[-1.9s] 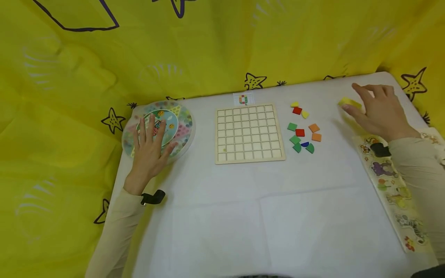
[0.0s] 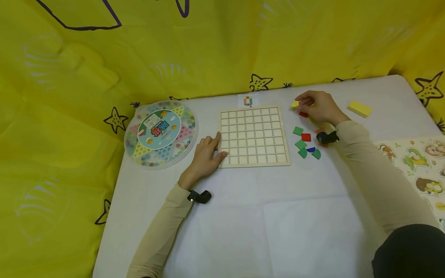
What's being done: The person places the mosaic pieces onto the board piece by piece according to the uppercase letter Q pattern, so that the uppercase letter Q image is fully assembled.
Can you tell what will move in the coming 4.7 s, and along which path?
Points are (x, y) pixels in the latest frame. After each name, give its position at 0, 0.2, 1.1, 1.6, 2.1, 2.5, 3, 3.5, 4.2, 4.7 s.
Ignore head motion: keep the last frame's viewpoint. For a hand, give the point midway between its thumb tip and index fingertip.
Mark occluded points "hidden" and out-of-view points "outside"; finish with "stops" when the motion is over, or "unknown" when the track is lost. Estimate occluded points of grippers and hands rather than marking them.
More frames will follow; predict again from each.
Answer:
yellow quarter-circle mosaic piece: (295, 104) (284, 104) (247, 114) (241, 118) stops
right hand: (301, 104) (290, 104) (253, 115) (247, 118) (246, 120) (245, 120) (248, 118) (293, 106) (306, 112) (302, 106)

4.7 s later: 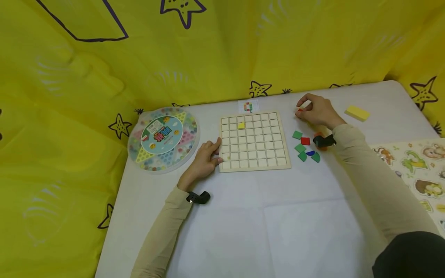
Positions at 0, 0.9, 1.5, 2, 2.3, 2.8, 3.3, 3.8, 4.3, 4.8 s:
red square mosaic piece: (301, 111) (266, 116) (255, 118) (250, 124) stops
right hand: (301, 110) (271, 117) (259, 119) (253, 124) (253, 125) (253, 124) (257, 123) (288, 116) (312, 122) (309, 120)

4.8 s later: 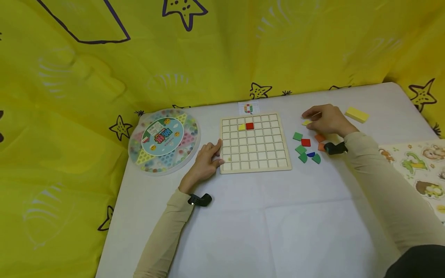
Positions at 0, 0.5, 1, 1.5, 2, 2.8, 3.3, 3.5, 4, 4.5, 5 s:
yellow quarter-circle mosaic piece: (307, 122) (304, 122) (302, 121) (301, 121) (296, 115) (274, 113) (263, 118) (260, 120) (258, 123) stops
right hand: (310, 122) (308, 122) (306, 122) (304, 122) (299, 116) (276, 114) (266, 118) (263, 121) (261, 124) stops

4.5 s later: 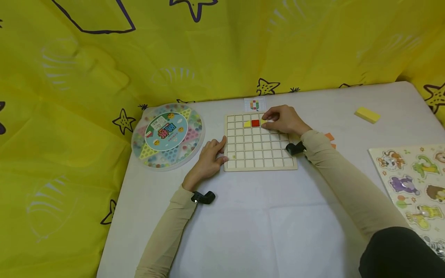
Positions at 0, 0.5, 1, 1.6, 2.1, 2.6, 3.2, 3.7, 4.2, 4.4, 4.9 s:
green square mosaic piece: (305, 135) (305, 135) (305, 135) (305, 135) (305, 135) (305, 135) (302, 135) (300, 131) (294, 123) (288, 121) (276, 122)
right hand: (267, 122) (268, 123) (268, 123) (278, 118) (304, 123) (310, 135) (308, 135) (305, 130) (298, 122) (293, 122) (282, 123)

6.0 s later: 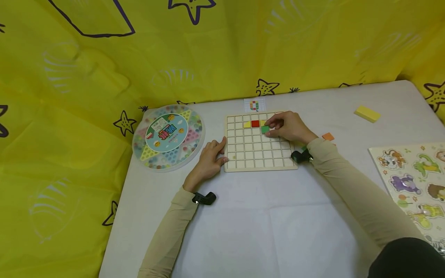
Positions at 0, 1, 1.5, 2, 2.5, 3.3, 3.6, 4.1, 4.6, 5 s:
green square mosaic piece: (308, 149) (308, 149) (308, 149) (308, 149) (307, 149) (306, 148) (302, 143) (292, 136) (280, 134) (272, 135)
right hand: (270, 130) (270, 130) (286, 129) (308, 138) (313, 150) (312, 147) (308, 141) (296, 135) (286, 134) (278, 136)

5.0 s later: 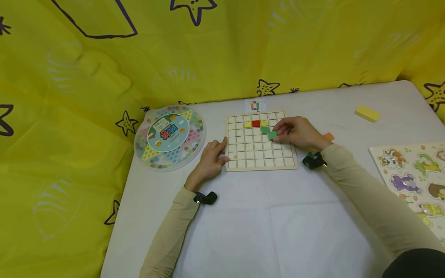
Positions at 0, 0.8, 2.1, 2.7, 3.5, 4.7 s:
right hand: (278, 136) (273, 138) (272, 138) (273, 137) (300, 132) (334, 137)

